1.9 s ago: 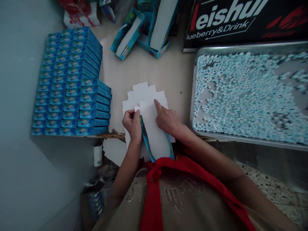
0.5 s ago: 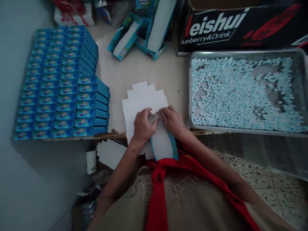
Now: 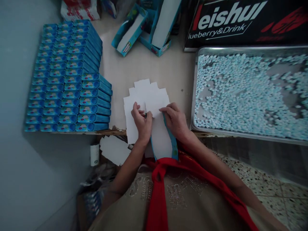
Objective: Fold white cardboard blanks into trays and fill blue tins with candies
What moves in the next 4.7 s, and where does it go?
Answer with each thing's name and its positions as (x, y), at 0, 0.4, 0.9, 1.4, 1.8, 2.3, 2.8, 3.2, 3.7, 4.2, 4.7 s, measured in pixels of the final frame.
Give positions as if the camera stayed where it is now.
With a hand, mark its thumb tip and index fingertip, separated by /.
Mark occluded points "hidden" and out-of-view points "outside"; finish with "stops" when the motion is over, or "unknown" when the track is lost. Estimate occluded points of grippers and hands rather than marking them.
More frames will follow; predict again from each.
blue and white cardboard tray: (163, 133) (162, 133) (161, 134) (161, 131) (162, 132) (163, 131) (158, 132) (159, 131) outside outside outside
white cardboard blank folded into a blue tray: (140, 96) (140, 96) (140, 96) (140, 96) (140, 96) (140, 96) (140, 96) (140, 96) (140, 96) (146, 121) (147, 120)
left hand: (149, 112)/(138, 101) (152, 107)/(151, 108) (153, 113)/(153, 111) (149, 106)/(151, 106) (152, 111)/(154, 111) (152, 110)/(153, 110) (142, 112)/(146, 112) (140, 107)/(140, 106) (143, 97)/(136, 84) (138, 93)/(137, 90) (139, 104)/(129, 90)
right hand: (165, 112)/(158, 111) (166, 113)/(161, 104) (166, 113)/(159, 109) (163, 107)/(161, 108) (161, 112)/(163, 112) (159, 108)/(160, 104) (162, 119)/(163, 117) (161, 112)/(159, 108) (159, 73)/(159, 66) (156, 98)/(156, 85) (161, 97)/(161, 92)

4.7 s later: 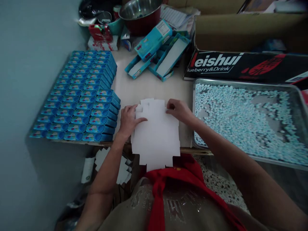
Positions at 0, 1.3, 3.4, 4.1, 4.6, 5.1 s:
white cardboard blank folded into a blue tray: (156, 133) (161, 139) (145, 136) (153, 139) (150, 133) (158, 132)
left hand: (145, 118)/(138, 105) (151, 110)/(150, 111) (163, 139)/(160, 138) unknown
right hand: (166, 113)/(167, 110) (166, 122)/(163, 108) (170, 121)/(175, 123) (166, 129)/(164, 124) (164, 138)/(164, 137) (171, 143)/(168, 142)

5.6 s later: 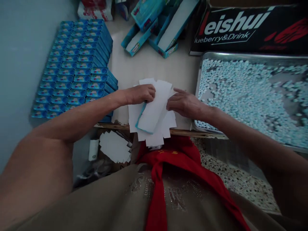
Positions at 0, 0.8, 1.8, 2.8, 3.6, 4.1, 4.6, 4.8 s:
white cardboard blank folded into a blue tray: (154, 108) (148, 106) (156, 119) (155, 121) (156, 122) (160, 125) (163, 123) (163, 125)
right hand: (171, 108)/(165, 111) (154, 115)/(151, 110) (167, 104)/(165, 96) (164, 107)/(159, 98) (159, 105)/(152, 95) (163, 104)/(160, 108) (167, 104)/(168, 98) (169, 109)/(169, 99)

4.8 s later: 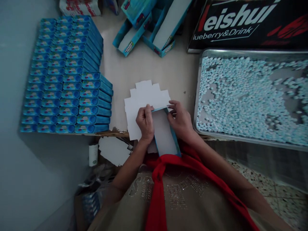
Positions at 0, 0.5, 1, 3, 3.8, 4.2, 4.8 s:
white cardboard blank folded into a blue tray: (165, 132) (162, 133) (161, 135) (166, 116) (160, 101) (157, 10) outside
white cardboard blank folded into a blue tray: (141, 99) (141, 99) (141, 99) (141, 99) (141, 99) (141, 99) (149, 119)
folded blue tray with white inside: (158, 48) (158, 48) (158, 48) (147, 40) (136, 43) stops
left hand: (148, 105)/(154, 111) (150, 114)/(153, 111) (147, 114)/(150, 114) (154, 91)/(153, 91) (140, 78)/(140, 83) (125, 76)/(114, 67) (142, 95)/(136, 83)
right hand: (170, 114)/(169, 103) (163, 108)/(158, 108) (153, 111)/(153, 111) (135, 31)/(138, 31) (156, 92)/(159, 80) (172, 18)/(170, 20) (153, 95)/(153, 83)

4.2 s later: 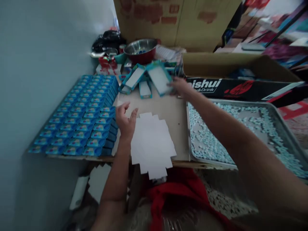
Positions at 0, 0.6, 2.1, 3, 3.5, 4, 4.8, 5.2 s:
white cardboard blank folded into a blue tray: (159, 78) (153, 72) stops
white cardboard blank folded into a blue tray: (152, 144) (152, 145) (159, 153) (156, 160) (157, 157) (143, 149) (150, 142) (150, 141)
left hand: (138, 111)/(130, 105) (146, 125)/(143, 116) (147, 126)/(145, 126) (152, 133)/(154, 132) (150, 133)/(151, 131) (150, 133)/(147, 124) (157, 152)/(153, 149) (156, 151)/(152, 150)
right hand: (168, 83)/(167, 83) (156, 126)/(156, 117) (164, 132)/(161, 123) (159, 130)/(158, 131) (157, 134)/(158, 134) unknown

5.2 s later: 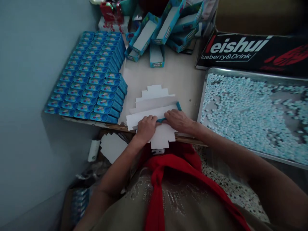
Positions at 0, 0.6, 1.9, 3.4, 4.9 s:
white cardboard blank folded into a blue tray: (153, 113) (162, 114) (157, 122) (166, 129) (168, 128)
left hand: (158, 124)/(155, 122) (155, 107)/(158, 111) (150, 131)/(145, 130) (159, 108)/(158, 110) (160, 103)/(158, 103)
right hand: (163, 122)/(166, 120) (172, 123)/(165, 125) (155, 131)/(158, 130) (173, 113)/(172, 109) (174, 112)/(171, 114)

